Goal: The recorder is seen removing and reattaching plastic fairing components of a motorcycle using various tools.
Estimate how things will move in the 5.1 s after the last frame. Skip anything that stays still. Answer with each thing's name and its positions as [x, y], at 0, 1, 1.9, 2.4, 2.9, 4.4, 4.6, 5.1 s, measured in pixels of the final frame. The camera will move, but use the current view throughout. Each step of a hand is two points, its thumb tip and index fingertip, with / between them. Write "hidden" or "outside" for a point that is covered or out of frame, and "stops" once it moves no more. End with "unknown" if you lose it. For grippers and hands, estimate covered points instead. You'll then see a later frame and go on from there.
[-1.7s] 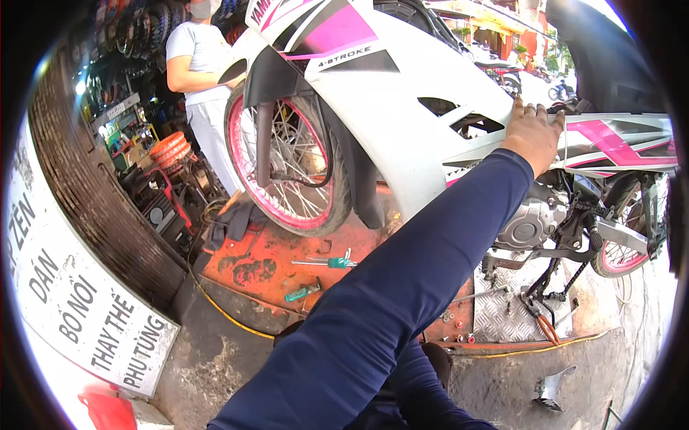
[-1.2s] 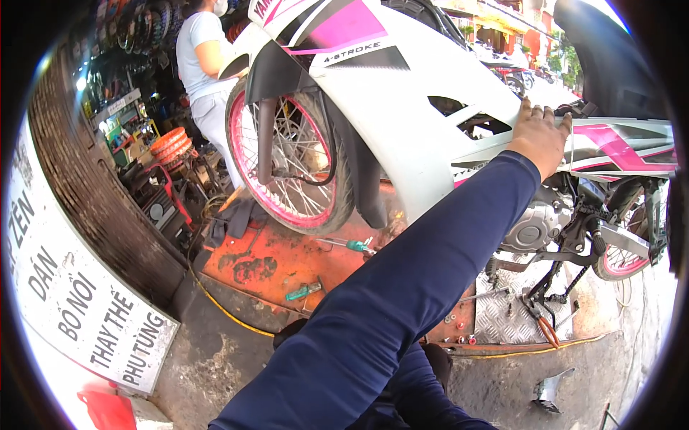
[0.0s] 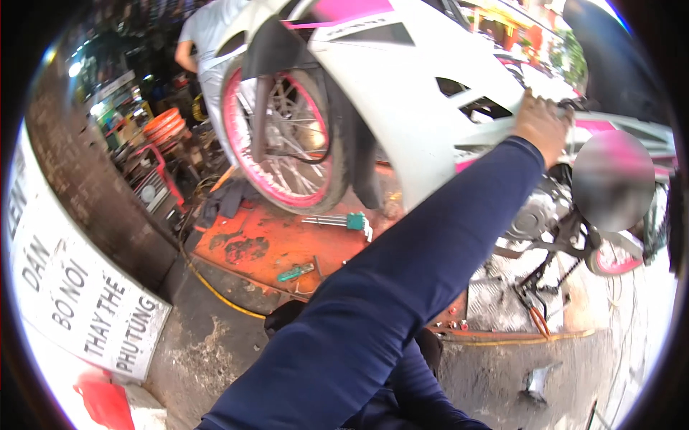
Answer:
left hand: [558, 134]/[567, 110] [548, 143]/[566, 129] [563, 148]/[566, 140] [565, 149]/[568, 140] [565, 149]/[566, 139] [557, 152]/[565, 133] [556, 151]/[563, 133] [561, 155]/[568, 138]
right hand: [383, 281]/[384, 267] [588, 192]/[591, 182] [586, 184]/[589, 182] [583, 182]/[587, 181] [588, 184]/[585, 172] [583, 191]/[582, 181] [577, 188]/[575, 177] [576, 176]/[580, 169]

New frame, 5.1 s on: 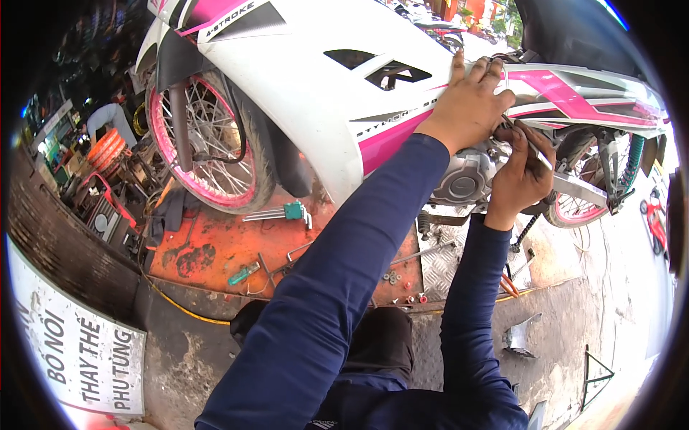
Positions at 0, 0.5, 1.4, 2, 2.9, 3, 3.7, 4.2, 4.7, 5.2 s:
long silver hex key: [532, 145] [534, 144] [516, 139] [525, 139] [513, 135] [501, 148] [512, 141] [486, 96] [455, 123] [461, 97]
left hand: [500, 114]/[506, 96] [497, 118]/[509, 83] [493, 113]/[503, 75] [504, 117]/[512, 76] [501, 118]/[514, 74] [501, 119]/[514, 74] [479, 134]/[487, 125] [458, 61]/[459, 57] [458, 84]/[448, 65] [418, 77]/[427, 68]
right hand: [518, 134]/[522, 125] [575, 161]/[565, 150] [539, 162]/[543, 147] [546, 159]/[546, 148] [510, 151]/[523, 139] [490, 163]/[507, 151] [534, 141]/[542, 127] [497, 118]/[503, 114] [494, 117]/[500, 111] [491, 115]/[498, 116]

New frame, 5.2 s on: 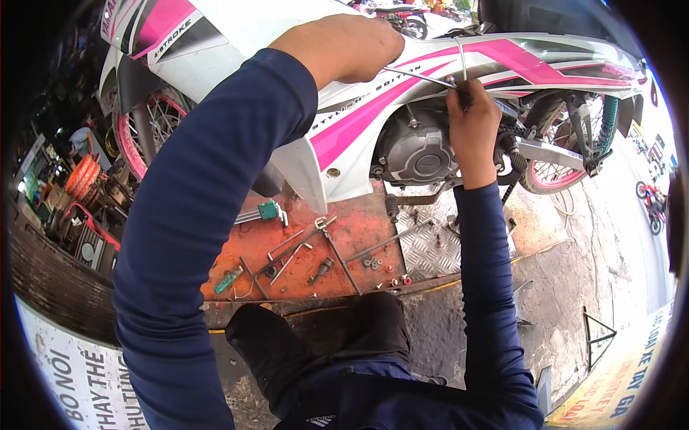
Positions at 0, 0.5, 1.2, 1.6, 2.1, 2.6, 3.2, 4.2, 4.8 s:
long silver hex key: [420, 76] [422, 63] [464, 87] [411, 266] [392, 235] [386, 236] [386, 236] [386, 236] [377, 259]
left hand: [372, 62]/[381, 53] [389, 27]/[391, 28] [492, 80]/[514, 46] [269, 160]/[285, 160] [287, 153]/[303, 148] [285, 155]/[301, 150] [273, 159]/[292, 156] [386, 262]/[382, 260] [315, 258]/[320, 252]
right hand: [453, 91]/[461, 90] [452, 88]/[456, 84] [473, 90]/[478, 89] [425, 288]/[429, 296] [406, 250]/[415, 252] [361, 270]/[368, 259] [331, 360]/[333, 352] [396, 240]/[398, 237] [399, 252]/[397, 244]

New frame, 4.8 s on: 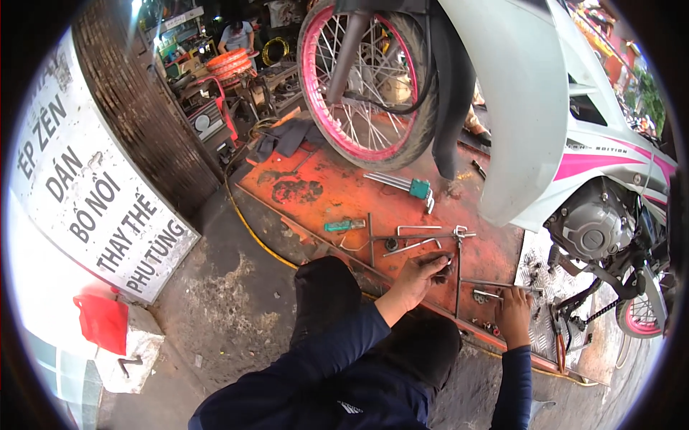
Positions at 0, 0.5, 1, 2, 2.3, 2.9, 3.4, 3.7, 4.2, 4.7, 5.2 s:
long silver hex key: [491, 295] [465, 310] [474, 306] [511, 289] [524, 254] [539, 244] [543, 242] [540, 244] [545, 234] [559, 222] [547, 218]
small silver bolt: hidden hidden [458, 289] [505, 253] [521, 204] [533, 197] [533, 196] [532, 196] [527, 197] [533, 193] [526, 193]
left hand: [445, 258]/[451, 256] [439, 260]/[447, 260] [452, 276]/[461, 280] [485, 242]/[500, 251] [450, 229]/[458, 237] [448, 208]/[455, 201] [488, 132]/[503, 136] [481, 132]/[499, 136] [475, 142]/[491, 148] [468, 144]/[483, 149] [476, 284]/[495, 270]
right hand: [503, 300]/[505, 292] [471, 328]/[467, 330] [449, 332]/[447, 331] [481, 301]/[473, 301] [501, 254]/[485, 262] [530, 229]/[514, 227] [525, 226]/[510, 225] [522, 224]/[509, 219] [517, 233]/[501, 233] [518, 230]/[508, 223] [507, 247]/[506, 236]

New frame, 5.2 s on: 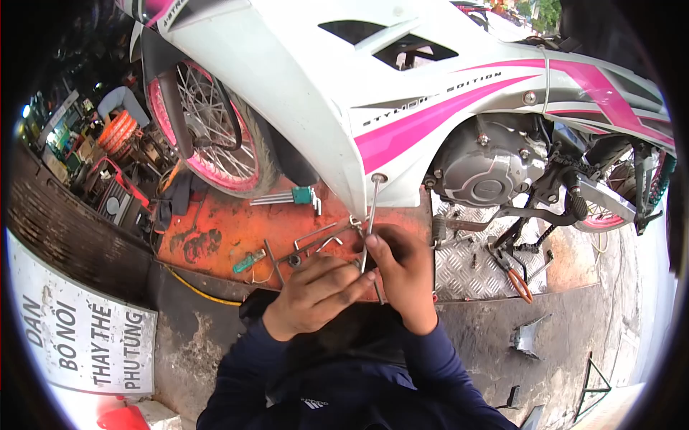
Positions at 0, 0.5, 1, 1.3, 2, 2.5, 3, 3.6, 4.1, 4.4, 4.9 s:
long silver hex key: [369, 228] [365, 260] [380, 234] [378, 256] [406, 263] [440, 248] [396, 253] [387, 231] [377, 233] [379, 234] [391, 262]
small silver bolt: [379, 177] hidden hidden hidden hidden hidden hidden [388, 187] [387, 188] [390, 186] hidden
left hand: [355, 291]/[366, 273] [369, 298]/[376, 268] [383, 279]/[376, 246] [357, 268]/[378, 250] [415, 285]/[419, 262] [434, 250]/[439, 237] [390, 242]/[402, 235] [381, 204]/[402, 211] [368, 204]/[386, 214] [371, 209]/[388, 220] [393, 221]/[403, 234]
right hand: [379, 241]/[375, 229] [372, 246]/[365, 234] [379, 216]/[385, 214] [386, 224]/[392, 220] [401, 298]/[402, 275] [435, 277]/[443, 266] [403, 283]/[415, 273] [380, 296]/[392, 280] [376, 298]/[385, 282] [365, 304]/[382, 282] [389, 304]/[393, 282]

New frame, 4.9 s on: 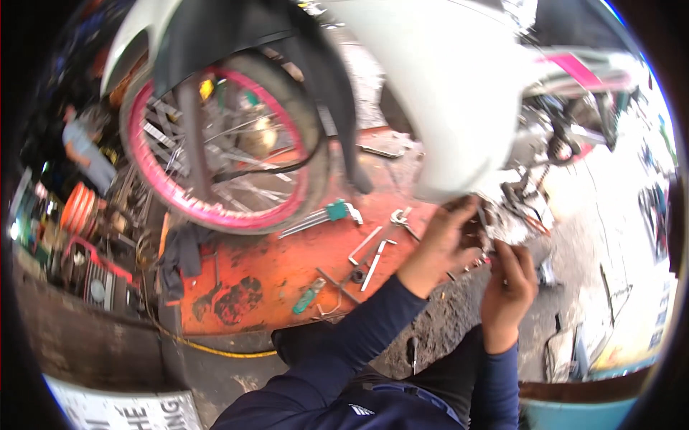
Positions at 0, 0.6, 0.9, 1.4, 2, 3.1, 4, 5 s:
long silver hex key: [486, 228] [503, 223] [506, 219] [516, 212] [509, 215] [516, 216] [507, 211] [504, 233]
left hand: [472, 196]/[480, 203] [490, 189]/[497, 191] [491, 185]/[497, 191] [494, 181]/[501, 189] [492, 180]/[498, 185] [496, 186]/[500, 192] [488, 181]/[492, 188] [522, 244]/[518, 238]
right hand: [499, 260]/[499, 240] [517, 239]/[511, 233] [508, 238]/[514, 236] [533, 228]/[516, 235] [512, 229]/[508, 230] [532, 215]/[518, 221] [513, 224]/[521, 208] [516, 238]/[518, 225]

